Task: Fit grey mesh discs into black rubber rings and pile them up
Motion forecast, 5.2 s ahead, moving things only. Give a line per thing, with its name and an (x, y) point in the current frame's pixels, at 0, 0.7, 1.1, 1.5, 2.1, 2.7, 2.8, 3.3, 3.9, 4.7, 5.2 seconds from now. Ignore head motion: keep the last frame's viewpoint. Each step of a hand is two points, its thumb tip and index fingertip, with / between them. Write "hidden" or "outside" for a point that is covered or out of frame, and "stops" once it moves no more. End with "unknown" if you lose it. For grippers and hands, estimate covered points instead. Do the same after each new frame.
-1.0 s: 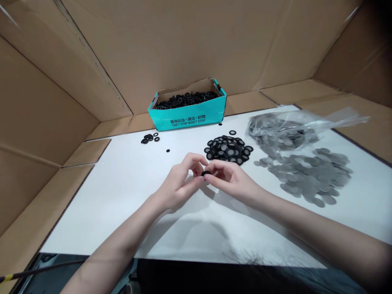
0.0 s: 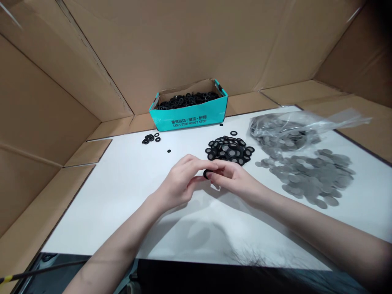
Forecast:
black rubber ring with mesh insert: (208, 174) (208, 176) (207, 176) (208, 176) (208, 176) (208, 177) (208, 177) (208, 177) (224, 146) hidden hidden
left hand: (203, 175)/(217, 169) (213, 182)/(222, 169) (203, 176)/(221, 170) (212, 182)/(218, 167) (210, 181)/(218, 168) (209, 181)/(218, 168) (209, 181)/(219, 168) (209, 182)/(219, 168) (164, 145)/(164, 135) (153, 150)/(151, 141) (149, 150)/(151, 143)
right hand: (203, 175)/(207, 177) (202, 177)/(204, 179) (203, 176)/(206, 178) (202, 177)/(205, 180) (202, 177)/(206, 180) (203, 178)/(206, 181) (203, 178)/(206, 181) (203, 178)/(208, 181) (224, 147)/(223, 148) (223, 147)/(222, 155) (228, 151)/(246, 169)

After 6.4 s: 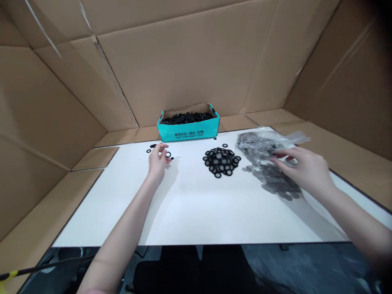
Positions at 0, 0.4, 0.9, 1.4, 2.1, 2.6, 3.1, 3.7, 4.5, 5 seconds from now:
black rubber ring: (168, 154) (187, 160) (205, 172) (207, 173) (204, 171) (206, 171) stops
grey mesh disc: (273, 157) (212, 158) (208, 171) (207, 172) (204, 170) (206, 171) stops
left hand: (165, 151)/(168, 147) (188, 160)/(190, 155) (208, 172)/(205, 162) (209, 171)/(207, 163) (206, 170)/(202, 155) (207, 173)/(206, 158) (205, 169)/(204, 159) (204, 172)/(206, 166) (203, 171)/(207, 167) (205, 172)/(208, 170)
right hand: (270, 159)/(271, 157) (213, 159)/(212, 159) (210, 172)/(206, 170) (209, 174)/(204, 173) (209, 171)/(208, 174) (210, 171)/(209, 175) (210, 170)/(210, 172) (212, 171)/(213, 174) (211, 170)/(210, 173) (210, 172)/(213, 176)

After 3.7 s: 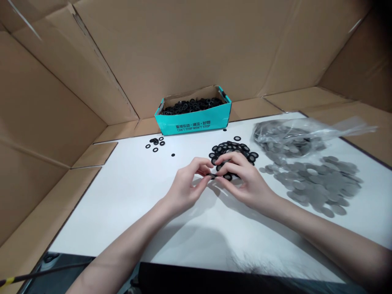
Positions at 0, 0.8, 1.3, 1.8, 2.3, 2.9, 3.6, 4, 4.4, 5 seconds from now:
left hand: (209, 176)/(212, 170) (208, 175)/(213, 171) (210, 177)/(214, 175) (207, 180)/(212, 176) (211, 179)/(213, 177) (209, 181)/(213, 181) (211, 179)/(215, 177) (210, 179)/(211, 178) (210, 180)/(212, 178) (209, 180)/(211, 181)

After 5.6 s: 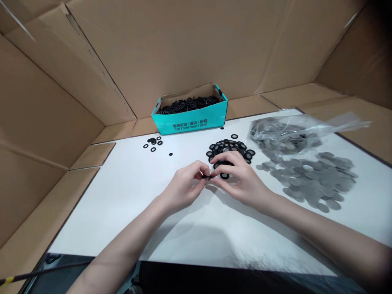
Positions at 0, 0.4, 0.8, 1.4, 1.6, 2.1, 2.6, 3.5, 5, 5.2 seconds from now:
black rubber ring: (207, 177) (208, 179) (208, 176) (209, 180) (211, 181) (212, 179) (211, 180) (232, 143) hidden hidden
grey mesh disc: (207, 177) (208, 179) (208, 176) (209, 180) (211, 181) (212, 179) (211, 180) (232, 143) hidden hidden
left hand: (205, 179)/(208, 178) (205, 182)/(207, 181) (208, 182)/(212, 174) (217, 184)/(215, 172) (217, 185)/(218, 173) (214, 185)/(219, 172) (217, 186)/(221, 174) (183, 158)/(187, 145) (154, 154)/(159, 149) (154, 154)/(159, 149)
right hand: (212, 176)/(213, 179) (214, 177)/(215, 183) (214, 175)/(214, 179) (207, 181)/(209, 183) (207, 181)/(206, 183) (208, 179)/(210, 183) (209, 180)/(211, 184) (232, 144)/(231, 144) (284, 160)/(283, 158) (280, 160)/(280, 160)

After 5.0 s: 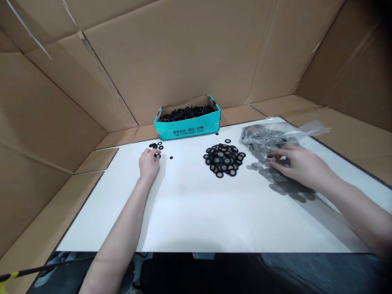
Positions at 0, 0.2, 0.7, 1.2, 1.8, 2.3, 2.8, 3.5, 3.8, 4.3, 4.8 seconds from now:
black rubber ring: (157, 156) (157, 156) (158, 156) (159, 154) (190, 163) (205, 173) stops
grey mesh disc: hidden hidden hidden (274, 151) (202, 169) (208, 172) stops
left hand: (156, 157)/(160, 153) (156, 157)/(160, 153) (156, 157)/(162, 154) (160, 156)/(164, 152) (193, 164)/(192, 161) (208, 176)/(203, 173) (209, 179)/(208, 169) (208, 174)/(207, 169) (206, 172)/(206, 167) (205, 172)/(206, 167) (204, 173)/(205, 171)
right hand: (270, 160)/(270, 159) (267, 161)/(268, 161) (270, 156)/(270, 161) (278, 152)/(276, 154) (205, 169)/(205, 171) (210, 169)/(210, 173) (208, 173)/(208, 177) (207, 174)/(211, 182) (209, 176)/(211, 180) (209, 177)/(212, 182) (209, 177)/(219, 183)

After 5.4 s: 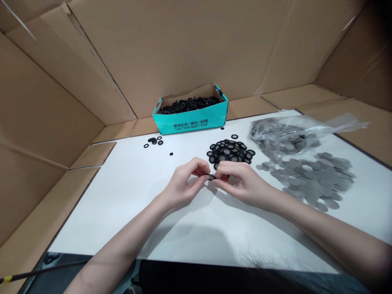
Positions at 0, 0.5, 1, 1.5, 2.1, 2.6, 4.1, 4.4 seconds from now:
left hand: (207, 176)/(208, 174) (208, 175)/(207, 175) (204, 177)/(208, 180) stops
right hand: (214, 179)/(225, 187) (214, 179)/(224, 186) (214, 179)/(225, 187) (214, 180)/(223, 187) (213, 181)/(220, 187) (213, 180)/(220, 187) (213, 180)/(219, 187) (214, 179)/(217, 184)

